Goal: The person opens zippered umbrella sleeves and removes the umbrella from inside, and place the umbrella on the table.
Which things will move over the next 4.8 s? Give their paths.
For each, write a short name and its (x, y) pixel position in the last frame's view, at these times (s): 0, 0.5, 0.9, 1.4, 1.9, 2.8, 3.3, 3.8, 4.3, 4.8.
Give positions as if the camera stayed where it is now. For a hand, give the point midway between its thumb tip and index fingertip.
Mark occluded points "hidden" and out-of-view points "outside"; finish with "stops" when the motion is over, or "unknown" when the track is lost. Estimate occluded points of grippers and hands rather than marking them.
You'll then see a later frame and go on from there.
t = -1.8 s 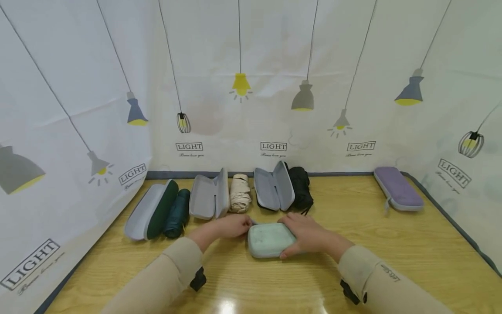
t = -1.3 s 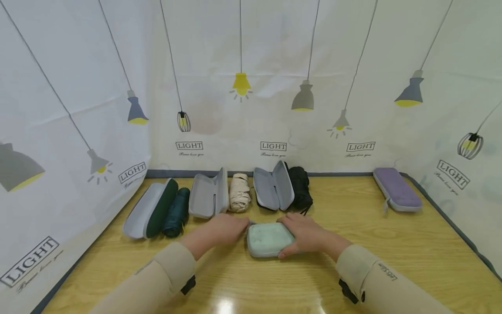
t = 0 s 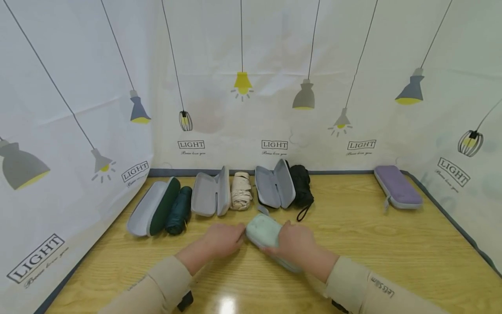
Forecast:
left hand: (242, 232) (241, 233) (241, 233) (245, 231) (251, 231) (249, 256) (252, 268) (259, 269) (267, 228) (272, 211)
right hand: (276, 236) (279, 245) (279, 252) (281, 257) (278, 257) (271, 249) stops

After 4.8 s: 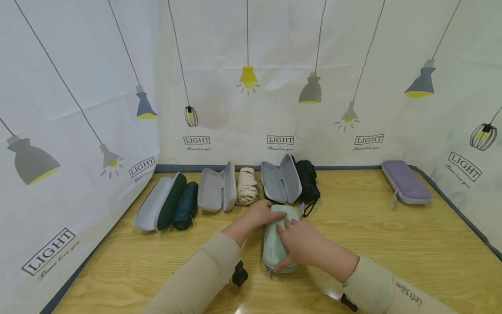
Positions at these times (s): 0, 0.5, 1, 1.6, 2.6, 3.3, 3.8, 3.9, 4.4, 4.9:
right hand: (277, 243) (276, 247) (267, 265) (265, 277) (299, 277) (294, 277) (310, 263) (311, 258) (306, 241) (303, 231)

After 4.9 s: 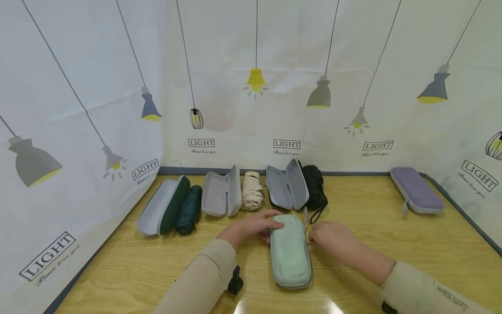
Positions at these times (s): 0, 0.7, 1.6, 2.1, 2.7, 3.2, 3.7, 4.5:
mint green zippered umbrella case: (290, 249) (291, 250) (294, 249) (293, 249) (297, 247) (301, 247) (305, 246) (307, 247)
right hand: (311, 239) (309, 233) (292, 246) (283, 273) (289, 264) (300, 252) (300, 250) (285, 244)

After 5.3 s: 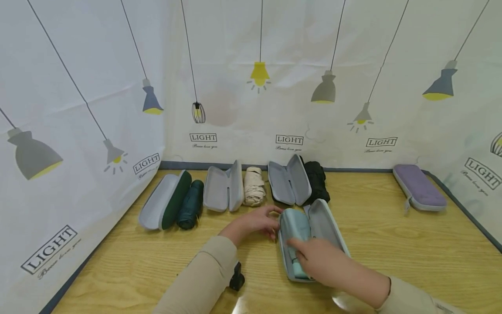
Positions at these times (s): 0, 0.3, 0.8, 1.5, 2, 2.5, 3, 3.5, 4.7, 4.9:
mint green folded umbrella: (298, 242) (301, 242) (306, 239) (315, 243) (333, 239) (363, 231) (367, 240) (396, 236) (362, 246) (363, 246)
left hand: (280, 217) (281, 222) (283, 238) (289, 233) (286, 227) (283, 219) (287, 239) (288, 244) (290, 252) (291, 253)
right hand: (288, 246) (288, 250) (297, 245) (305, 240) (330, 235) (357, 228) (364, 237) (392, 235) (349, 260) (349, 261)

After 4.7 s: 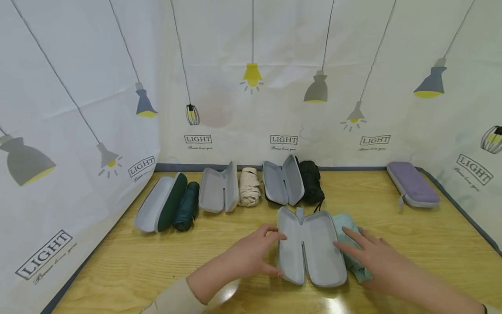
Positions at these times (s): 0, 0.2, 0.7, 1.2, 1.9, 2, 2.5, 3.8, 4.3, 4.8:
mint green zippered umbrella case: (311, 247) (312, 247) (324, 251) (348, 255) (361, 239) (358, 234) (356, 222) (346, 191) (343, 185) (342, 184)
mint green folded umbrella: (353, 244) (353, 244) (364, 246) (380, 249) (399, 242) (400, 241) (393, 228) (378, 197) (376, 189) (376, 188)
left hand: (285, 251) (285, 252) (299, 256) (330, 267) (343, 247) (340, 241) (333, 225) (318, 210) (303, 216) (297, 223)
right hand: (343, 258) (343, 259) (348, 265) (363, 271) (380, 256) (380, 255) (379, 247) (357, 204) (353, 196) (355, 195)

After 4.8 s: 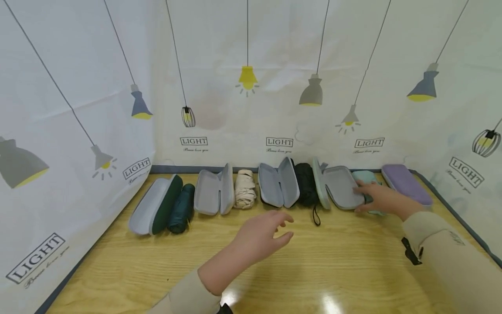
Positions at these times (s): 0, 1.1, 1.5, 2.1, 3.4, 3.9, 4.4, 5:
purple zippered umbrella case: (407, 186) (406, 189) (412, 197) (423, 213) (430, 232) (431, 243) (411, 249) (364, 250)
left hand: (291, 225) (284, 228) (289, 232) (300, 236) (314, 243) (324, 244) (321, 244) (298, 237)
right hand: (350, 197) (395, 197) (400, 208) (402, 225) (420, 226) (412, 239) (393, 247) (351, 252)

